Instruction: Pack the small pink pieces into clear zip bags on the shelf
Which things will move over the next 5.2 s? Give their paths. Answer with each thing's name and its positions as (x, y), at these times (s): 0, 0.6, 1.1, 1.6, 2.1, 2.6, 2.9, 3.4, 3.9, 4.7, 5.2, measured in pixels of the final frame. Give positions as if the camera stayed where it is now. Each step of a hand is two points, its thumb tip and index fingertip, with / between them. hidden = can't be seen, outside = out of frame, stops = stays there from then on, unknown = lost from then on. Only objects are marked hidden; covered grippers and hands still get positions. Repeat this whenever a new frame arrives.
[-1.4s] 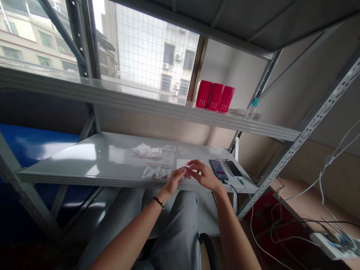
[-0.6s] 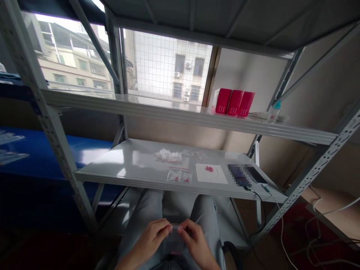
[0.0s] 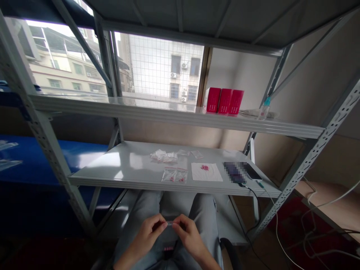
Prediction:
clear zip bag with pink pieces: (169, 236) (169, 235) (155, 173) (158, 174) stops
clear zip bag: hidden hidden hidden (162, 155) (167, 182) (169, 227) (165, 235) (170, 221) (200, 167) stops
left hand: (169, 222)/(164, 231) (172, 227)/(165, 238) (157, 163)/(155, 167) (161, 160)/(161, 160) (168, 183)/(171, 178) (168, 224)/(174, 218) (167, 252)/(173, 222) (175, 231)/(179, 214) (204, 161)/(204, 160) stops
right hand: (172, 223)/(174, 231) (172, 227)/(177, 234) (184, 211)/(184, 212) (187, 212)/(187, 222) (189, 214)/(184, 214) (171, 242)/(166, 233) (174, 251)/(164, 245) (198, 202)/(193, 199) (207, 168)/(204, 170) (208, 158)/(206, 159) (206, 166)/(205, 169)

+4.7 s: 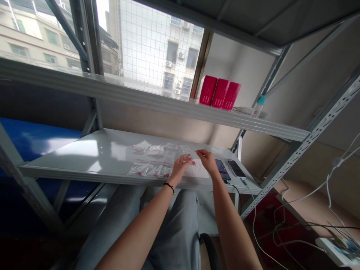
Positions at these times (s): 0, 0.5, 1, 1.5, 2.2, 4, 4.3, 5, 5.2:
clear zip bag: (186, 163) (186, 164) (186, 164) (189, 160) (167, 198) (123, 166) stops
clear zip bag: (141, 147) (141, 147) (141, 147) (141, 147) (141, 147) (141, 147) (141, 164) (141, 222) (145, 226)
left hand: (193, 158)/(192, 156) (191, 157)/(190, 157) (191, 157)/(190, 157) (189, 155)/(192, 157) (163, 191)/(163, 196) (128, 155)/(125, 157) unknown
right hand: (196, 154)/(194, 155) (194, 162)/(192, 165) (195, 161)/(193, 163) (193, 156)/(189, 154) (173, 190)/(173, 194) (179, 202)/(181, 208) (178, 201)/(180, 207) (143, 241)/(139, 234) (143, 242)/(140, 234)

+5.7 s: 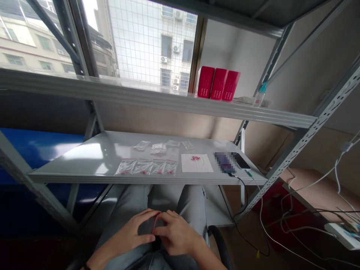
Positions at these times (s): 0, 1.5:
clear zip bag: (156, 224) (174, 158)
left hand: (153, 238)/(161, 213) (179, 155)/(178, 151)
right hand: (161, 240)/(153, 237) (198, 158)/(197, 158)

